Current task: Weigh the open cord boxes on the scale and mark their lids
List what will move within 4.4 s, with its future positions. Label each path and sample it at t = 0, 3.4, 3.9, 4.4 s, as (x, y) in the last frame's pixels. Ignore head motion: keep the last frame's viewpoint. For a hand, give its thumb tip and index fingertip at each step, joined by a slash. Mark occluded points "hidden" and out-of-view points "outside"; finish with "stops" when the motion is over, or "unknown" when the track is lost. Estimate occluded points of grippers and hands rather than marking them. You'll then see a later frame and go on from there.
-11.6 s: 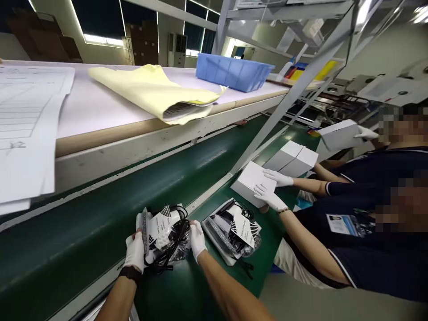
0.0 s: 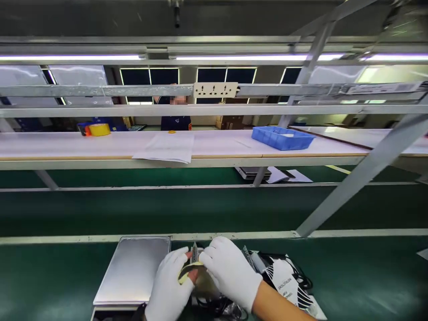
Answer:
yellow-covered booklet of forms: (192, 271) (150, 276) (148, 292) (138, 279)
left hand: (194, 271)/(191, 253) (129, 257)/(134, 251) (123, 262)/(133, 257) (120, 262)/(129, 258)

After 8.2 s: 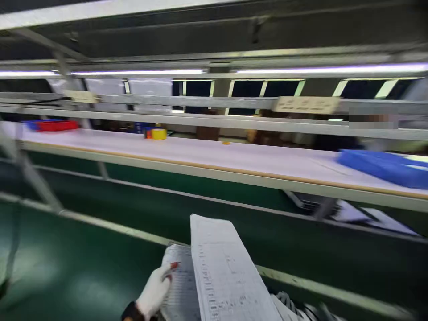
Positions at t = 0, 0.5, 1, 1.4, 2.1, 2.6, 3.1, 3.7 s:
white printed form sheet: hidden (155, 298) outside outside (220, 314) (251, 302) (262, 312) outside
thin stack of white printed forms: hidden hidden outside outside (172, 306) (188, 298) (193, 297) (192, 290)
left hand: (175, 283)/(179, 269) outside outside outside/(171, 312) (172, 282)/(177, 279) (169, 270)/(173, 267) (173, 267)/(175, 265) (177, 268)/(176, 266)

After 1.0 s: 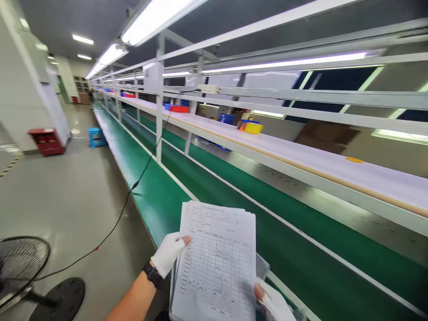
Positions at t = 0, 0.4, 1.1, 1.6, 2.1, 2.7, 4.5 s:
white printed form sheet: (217, 263) (256, 283) (271, 275) (308, 305) outside outside (290, 278)
thin stack of white printed forms: (185, 241) (221, 245) (232, 237) (243, 246) (248, 249) (246, 247) (251, 233)
left hand: (192, 236)/(195, 239) (231, 236)/(231, 240) (239, 224)/(237, 230) (236, 219)/(234, 223) (239, 219)/(236, 223) (239, 224)/(235, 225) (257, 234)/(249, 238)
right hand: (253, 281)/(240, 277) (287, 290)/(275, 280) (306, 285)/(293, 284) (347, 315)/(336, 320) outside outside (330, 301)/(312, 298)

